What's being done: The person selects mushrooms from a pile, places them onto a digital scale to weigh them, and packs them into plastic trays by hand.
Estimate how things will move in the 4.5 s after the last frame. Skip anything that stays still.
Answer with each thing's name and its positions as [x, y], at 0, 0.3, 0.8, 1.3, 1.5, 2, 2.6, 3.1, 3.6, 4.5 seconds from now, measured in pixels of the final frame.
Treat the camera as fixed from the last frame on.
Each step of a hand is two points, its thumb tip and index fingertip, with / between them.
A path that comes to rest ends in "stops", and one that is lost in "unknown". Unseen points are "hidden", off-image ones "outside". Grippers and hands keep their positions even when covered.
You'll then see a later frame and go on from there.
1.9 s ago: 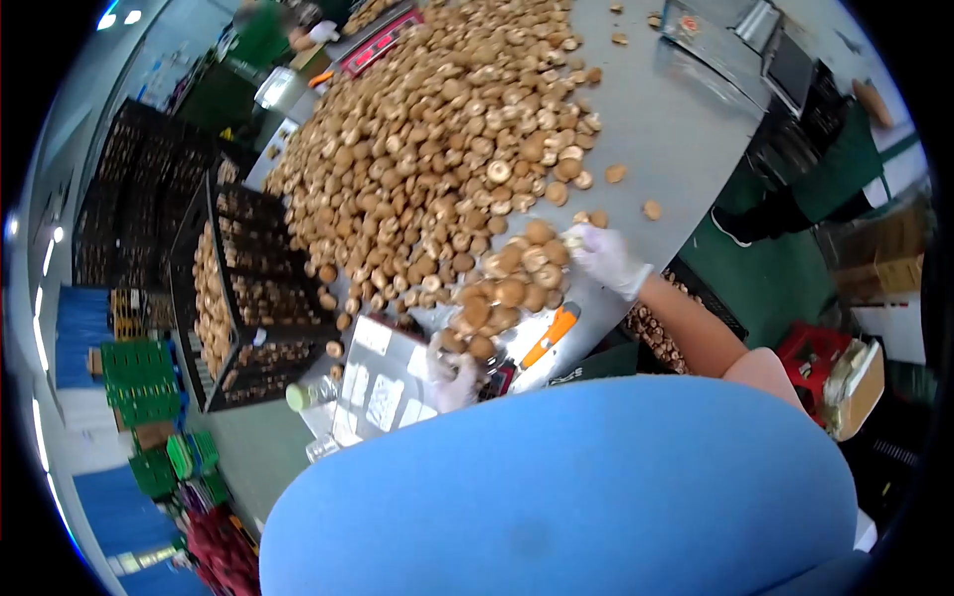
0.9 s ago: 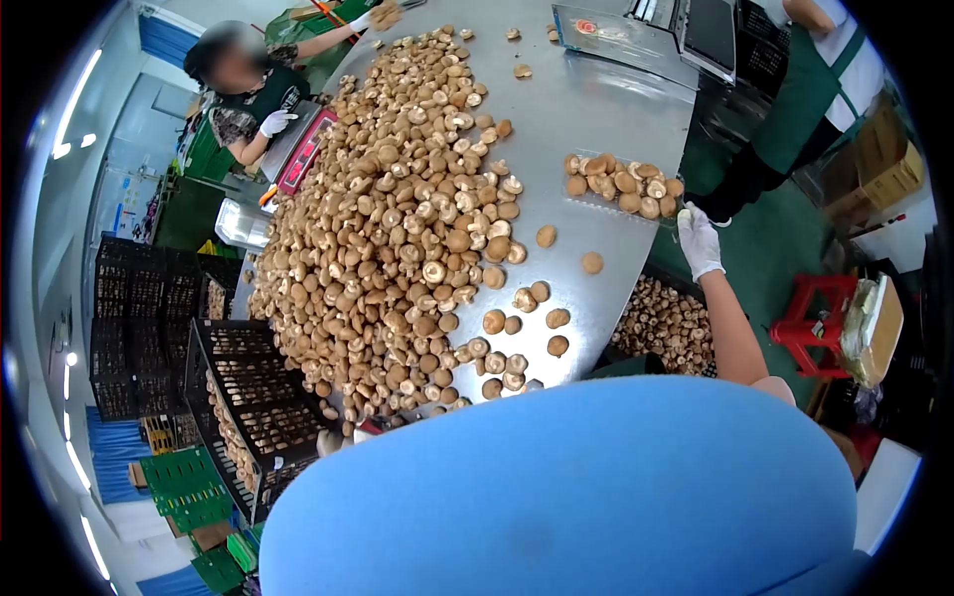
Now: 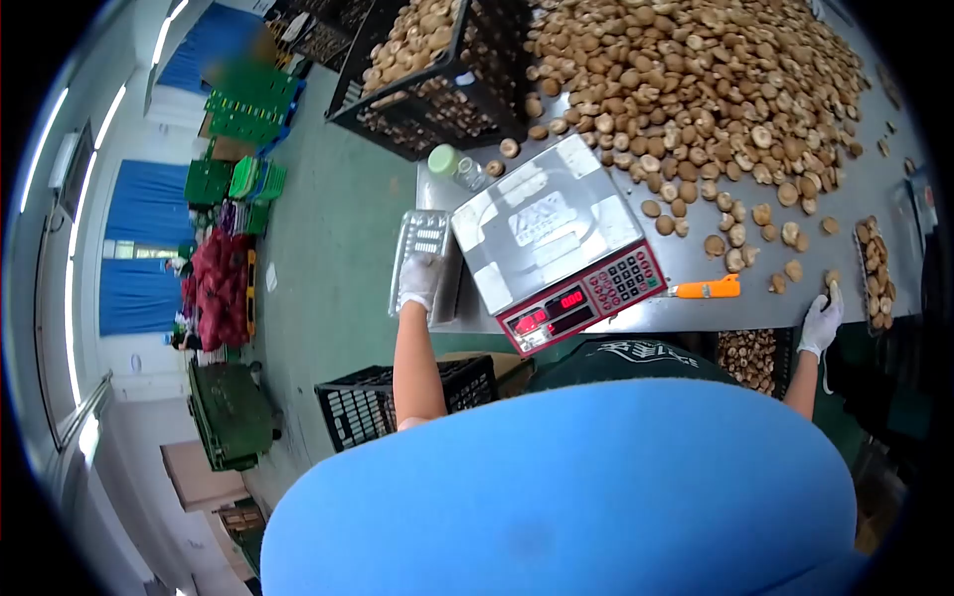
clear plastic tray: [422, 256] [419, 259] [498, 230] stops
handful of shiitake mushrooms: hidden hidden hidden [810, 187] [802, 185] [843, 242] [843, 262] [850, 250] [834, 274] [793, 246]
handful of shiitake mushrooms: hidden hidden hidden hidden hidden [803, 185] [793, 210] [789, 225] [796, 228] [752, 192]
left hand: [439, 259]/[434, 260] [426, 259]/[419, 257] [529, 264]/[530, 251] [559, 241]/[561, 212] [679, 222]/[703, 191] [791, 200]/[808, 186] [792, 207]/[794, 194] [788, 216]/[791, 212] [793, 223]/[795, 218] [760, 198]/[759, 190]
right hand: [824, 294]/[834, 280] [823, 294]/[832, 279] [823, 259]/[847, 249] [814, 189]/[816, 182] [807, 188]/[807, 174] [866, 225]/[841, 207] [859, 244]/[845, 230] [860, 236]/[852, 235] [835, 262]/[829, 251] [793, 243]/[790, 226]

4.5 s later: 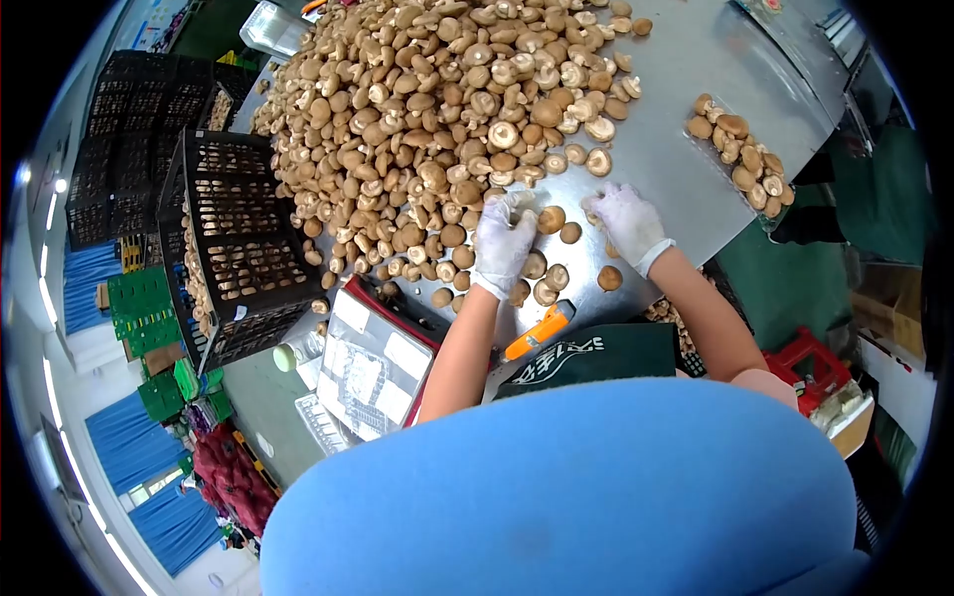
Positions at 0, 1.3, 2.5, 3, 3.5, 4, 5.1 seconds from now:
handful of shiitake mushrooms: [608, 221] [337, 391] [355, 387] stops
handful of shiitake mushrooms: [520, 213] [329, 412] hidden hidden hidden hidden hidden
handful of shiitake mushrooms: hidden hidden [626, 232] [607, 278] [573, 296] [514, 311] [343, 409]
handful of shiitake mushrooms: hidden hidden [525, 270] [477, 309] [528, 315] [503, 322] [348, 420]
left hand: [532, 214]/[529, 201] [335, 410]/[319, 400] [567, 281]/[564, 253] [472, 301]/[480, 296] [548, 322]/[532, 287] [520, 328]/[512, 297] [352, 419]/[331, 416]
right hand: [602, 224]/[589, 207] [327, 408]/[329, 397] [631, 189]/[612, 209] [597, 287]/[582, 272] [565, 274]/[539, 284] [512, 299]/[506, 292] [323, 395]/[321, 385]

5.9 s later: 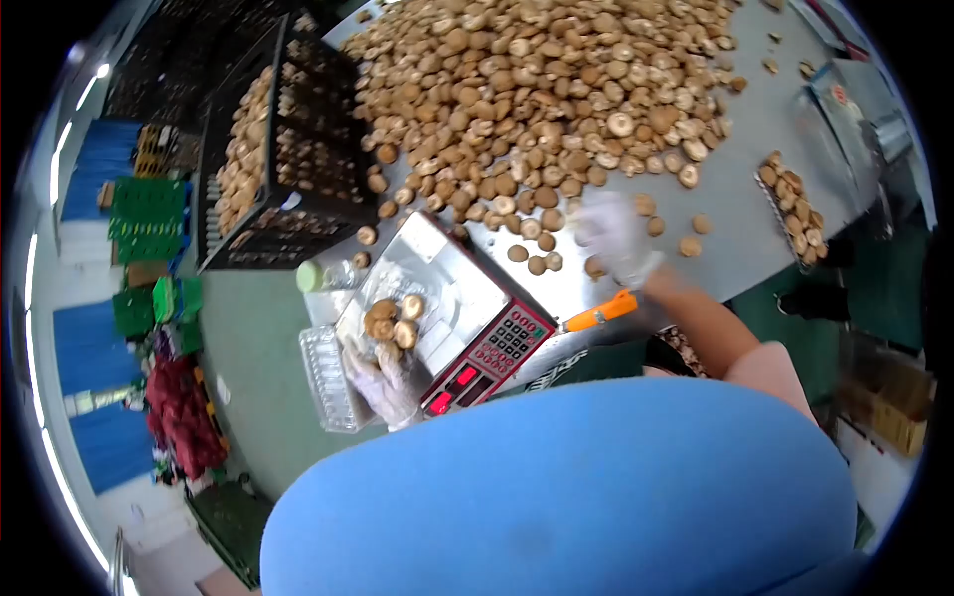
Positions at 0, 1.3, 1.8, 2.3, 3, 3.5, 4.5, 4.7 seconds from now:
handful of shiitake mushrooms: hidden hidden hidden [521, 210] [566, 159] [545, 143] [582, 218] [572, 239]
left hand: [390, 345]/[354, 336] [466, 238]/[446, 212] [489, 197]/[470, 175] [531, 208]/[518, 204] [576, 171]/[587, 143] [565, 152]/[555, 114] [594, 237]/[573, 195] [583, 250]/[564, 211]
right hand: [579, 234]/[575, 228] [681, 211]/[679, 199] [682, 214]/[681, 205] [683, 215]/[681, 205] [683, 214]/[680, 205] [685, 215]/[680, 205] [597, 238]/[596, 192] [594, 246]/[578, 216]

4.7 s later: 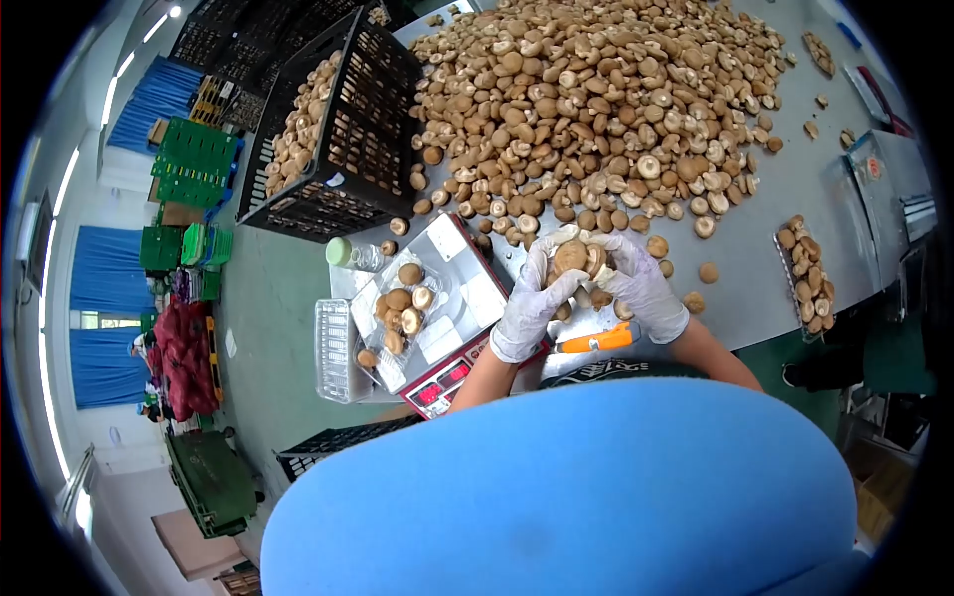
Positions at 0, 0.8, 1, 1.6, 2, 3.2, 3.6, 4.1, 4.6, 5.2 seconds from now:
handful of shiitake mushrooms: [574, 262] [366, 324] [386, 327] [384, 343] stops
left hand: [578, 272]/[570, 236] [374, 327]/[344, 309] [399, 334]/[367, 314] [555, 309]/[558, 268] [555, 288]/[555, 265] [650, 309]/[658, 267] [627, 257]/[628, 254] [592, 285]/[596, 286] [613, 298]/[618, 280] [606, 278]/[617, 273]
right hand: [592, 272]/[585, 243] [563, 292]/[546, 280] [591, 289]/[590, 288] [713, 302]/[716, 298] [690, 289]/[705, 275] [680, 264]/[686, 249] [683, 263]/[689, 250] [660, 280]/[670, 270] [649, 283]/[659, 275] [666, 256]/[635, 269]

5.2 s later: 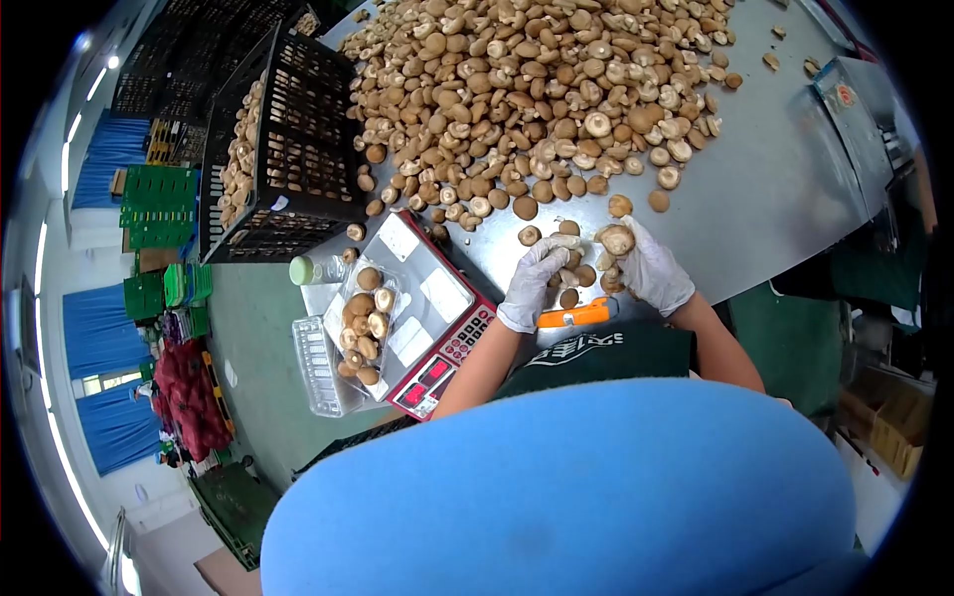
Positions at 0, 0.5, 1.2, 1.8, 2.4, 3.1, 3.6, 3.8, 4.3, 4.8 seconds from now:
bunch of small brown mushrooms: hidden [616, 259] [600, 256] [629, 266] [715, 341] hidden hidden hidden hidden hidden
handful of shiitake mushrooms: hidden hidden hidden hidden hidden hidden hidden hidden [560, 164] [579, 249]
left hand: [566, 252]/[577, 244] [575, 304]/[552, 244] [572, 292]/[550, 239] [616, 294]/[601, 231] [699, 375]/[732, 331] [542, 328]/[556, 328] [546, 318]/[557, 307] [546, 272]/[547, 272] [572, 185]/[565, 160] [588, 258]/[593, 233]
right hand: [627, 218]/[595, 236] [681, 198]/[682, 184] [619, 211]/[611, 209] [615, 212]/[604, 205] [757, 332]/[755, 327] [671, 306]/[680, 308] [559, 166]/[532, 156] [580, 187]/[564, 166] [610, 181]/[620, 128] [604, 127]/[605, 98]

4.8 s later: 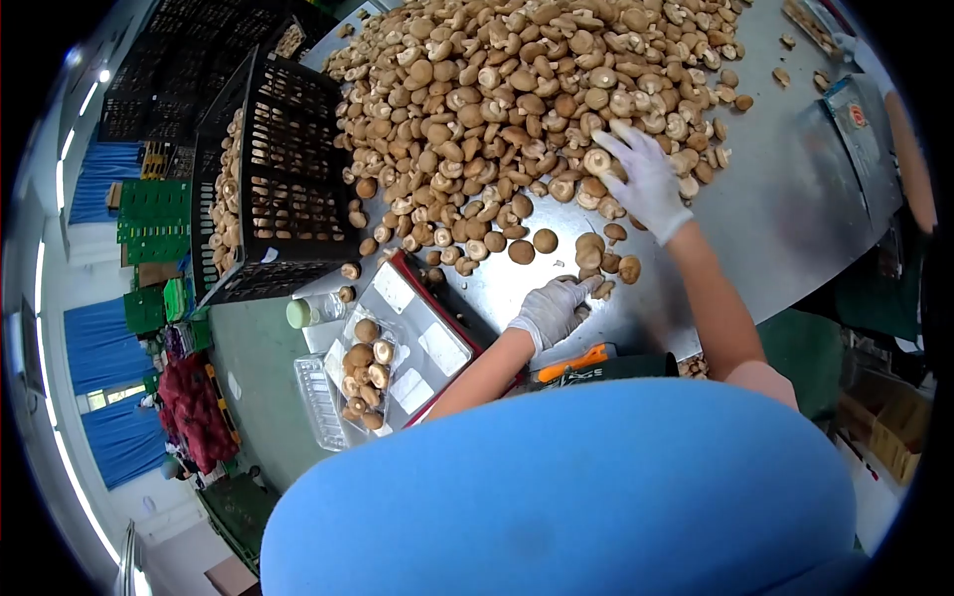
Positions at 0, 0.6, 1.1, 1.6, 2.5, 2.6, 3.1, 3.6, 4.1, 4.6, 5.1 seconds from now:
handful of shiitake mushrooms: [578, 298] [519, 254] [539, 306] [541, 311] [539, 329] [553, 332] [526, 278] [526, 236] [549, 262] [588, 319] [585, 268]
handful of shiitake mushrooms: hidden hidden hidden hidden [608, 241] [588, 234] [570, 243] [672, 249] [626, 253] [666, 286] [650, 245]
left hand: [587, 307]/[593, 280] [532, 274]/[527, 214] [552, 321]/[546, 283] [556, 321]/[551, 305] [530, 310]/[549, 305] [562, 331]/[564, 321] [554, 292]/[539, 269] [508, 212]/[526, 208] [534, 229]/[558, 238] [592, 298]/[603, 314] [601, 277]/[587, 250]
right hand: [607, 170]/[609, 136] [613, 247]/[607, 212] [584, 204]/[580, 167] [556, 261]/[536, 242] [610, 211]/[604, 230] [591, 226]/[587, 235] [576, 258]/[552, 238] [681, 226]/[653, 218] [614, 261]/[612, 241] [661, 299]/[662, 287] [645, 262]/[647, 229]

